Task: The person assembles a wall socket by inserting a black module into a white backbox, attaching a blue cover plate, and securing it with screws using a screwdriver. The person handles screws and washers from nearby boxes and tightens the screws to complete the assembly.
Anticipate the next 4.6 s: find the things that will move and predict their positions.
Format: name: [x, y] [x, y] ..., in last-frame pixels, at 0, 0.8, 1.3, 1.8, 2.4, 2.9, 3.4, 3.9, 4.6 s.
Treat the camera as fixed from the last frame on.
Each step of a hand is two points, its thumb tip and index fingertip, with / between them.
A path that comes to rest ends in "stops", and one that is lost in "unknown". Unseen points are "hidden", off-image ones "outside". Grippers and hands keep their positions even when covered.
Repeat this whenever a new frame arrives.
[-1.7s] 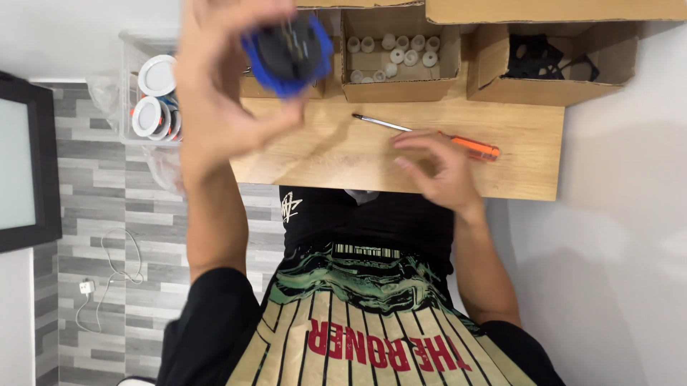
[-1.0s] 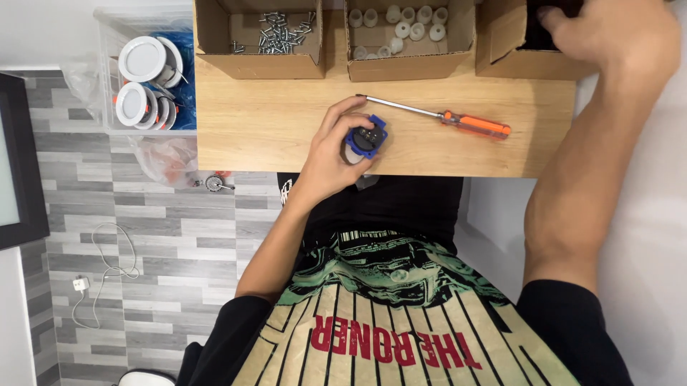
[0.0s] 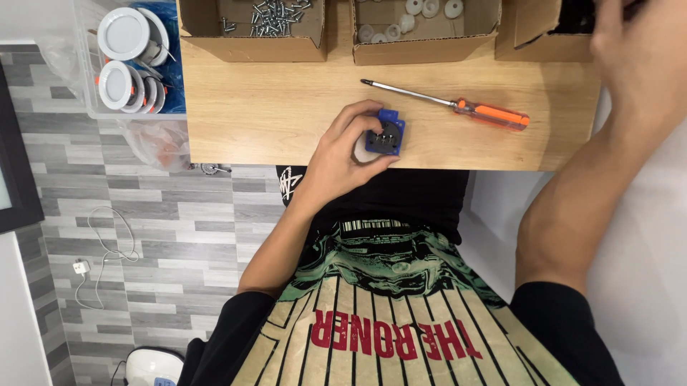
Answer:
blue and black socket module: [384, 134] [394, 135] stops
black rubber gasket: hidden [434, 124] [400, 135] [397, 133] [396, 137] [395, 138] [395, 136] [397, 131] [401, 133]
left hand: [397, 158]/[378, 135] [401, 156]/[380, 125] [383, 142]/[388, 140] [383, 144]/[388, 142] [381, 145]/[387, 144] [383, 147]/[389, 142] [382, 147]/[387, 143] [383, 149]/[388, 146] [378, 148]/[386, 152]
right hand: outside/[624, 27] [448, 126]/[461, 115] [415, 149]/[418, 138] [411, 142]/[409, 134] [409, 142]/[407, 135] [411, 143]/[409, 136] [409, 142]/[408, 137] [413, 149]/[409, 142] [421, 149]/[411, 153]

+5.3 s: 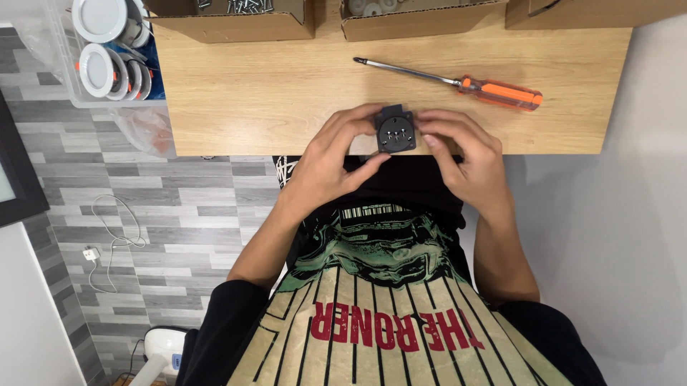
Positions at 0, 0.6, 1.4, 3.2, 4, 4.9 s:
blue and black socket module: [395, 131] [391, 135] [396, 138] [357, 133] [332, 109] [327, 129]
black rubber gasket: [395, 129] [391, 132] [396, 135] [357, 131] [332, 108] [330, 129]
white plastic backbox: hidden hidden hidden hidden [416, 141] [377, 151]
left hand: [391, 154]/[379, 134] [386, 153]/[383, 118] [380, 133]/[386, 124] [372, 157]/[369, 90] [330, 129]/[345, 76] [332, 149]/[319, 95]
right hand: [427, 133]/[418, 125] [407, 121]/[410, 115] [412, 130]/[420, 118] unknown

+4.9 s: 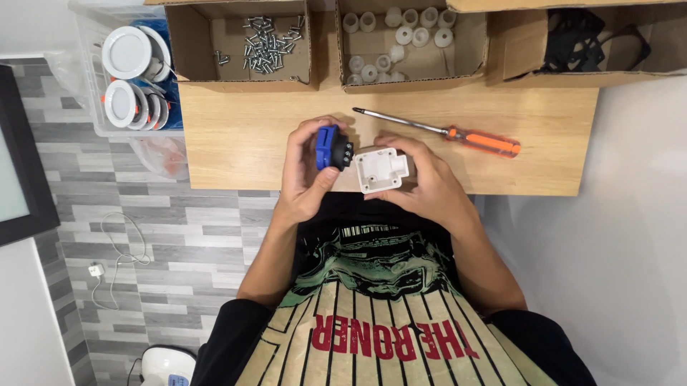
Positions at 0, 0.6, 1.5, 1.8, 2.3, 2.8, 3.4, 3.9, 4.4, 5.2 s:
blue and black socket module: [333, 148] [381, 170] [386, 170] [384, 169] [380, 170] [379, 169] [389, 164] [389, 167] [391, 177] [387, 174]
white plastic backbox: [381, 169] [396, 168] [395, 170] [393, 169] [381, 169] [379, 170] [384, 167] [385, 169] [388, 180] [386, 175]
small white round plug: hidden hidden hidden hidden hidden hidden hidden hidden [415, 93] [428, 173]
left hand: [338, 167]/[327, 117] [395, 190]/[384, 146] [400, 188]/[393, 148] [398, 189]/[390, 147] [391, 188]/[387, 150] [395, 188]/[390, 152] [400, 185]/[393, 149] [399, 187]/[393, 150] [403, 202]/[396, 158] [400, 199]/[380, 147]
right hand: [365, 195]/[388, 143] [372, 194]/[395, 140] [374, 192]/[394, 141] [375, 194]/[393, 140] [399, 168]/[393, 141] [397, 162]/[393, 140] [398, 52]/[399, 47] [408, 57]/[400, 46] [402, 97]/[397, 82] [425, 178]/[429, 162]

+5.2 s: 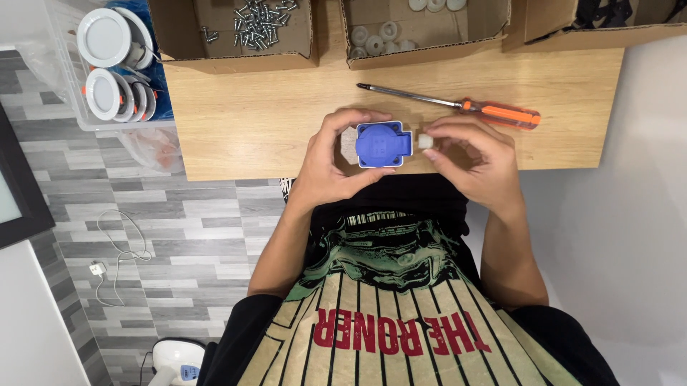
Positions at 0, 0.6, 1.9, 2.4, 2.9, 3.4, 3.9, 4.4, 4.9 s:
orange-handled screwdriver: [465, 105] [465, 105] [465, 105] [465, 105] [465, 105] [465, 105] [466, 107] [473, 102] [283, 15]
left hand: [396, 170]/[373, 115] [397, 173]/[372, 122] [396, 178]/[370, 130] [397, 178]/[372, 132] [398, 181]/[371, 131] [398, 179]/[376, 132] [396, 176]/[383, 131] [396, 173]/[384, 127] [399, 170]/[384, 123]
right hand: [422, 148]/[426, 130] [416, 147]/[414, 142] [418, 151]/[418, 138] [441, 139]/[435, 129] [420, 151]/[420, 137] [437, 143]/[440, 127] [489, 113]/[501, 98] [564, 97]/[610, 61] outside

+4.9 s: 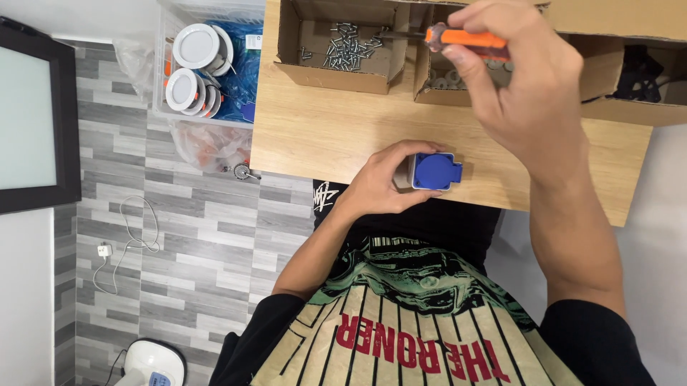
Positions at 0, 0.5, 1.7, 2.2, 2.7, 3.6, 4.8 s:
orange-handled screwdriver: [434, 36] [419, 31] [563, 108] [566, 135] [557, 143] [538, 145] [516, 133]
small silver screw: hidden hidden [395, 93] [401, 120] [402, 129] [457, 156] [455, 157]
left hand: [440, 197]/[435, 153] [441, 198]/[435, 152] [388, 130]/[384, 104] [399, 127]/[400, 115] [402, 134]/[401, 124] [454, 194]/[450, 150] [456, 197]/[453, 152]
right hand: [454, 41]/[467, 28] [434, 34]/[443, 16] [671, 121]/[629, 90] [671, 151]/[682, 125] [649, 158]/[666, 139] [599, 152]/[646, 83] [459, 141]/[551, 74]

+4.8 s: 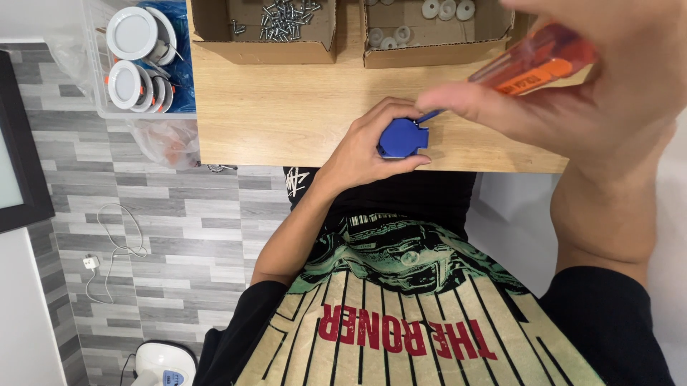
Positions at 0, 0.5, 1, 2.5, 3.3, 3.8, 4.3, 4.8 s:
orange-handled screwdriver: [474, 86] [458, 104] [459, 91] [451, 114] [444, 106] [442, 112] [442, 105] [442, 107]
right hand: [417, 103]/[509, 9] [489, 111]/outside [416, 94]/[502, 63] [399, 147]/[485, 49] [423, 109]/[458, 24] [414, 127]/[450, 40] [444, 115]/[463, 28] [390, 129]/[470, 33]

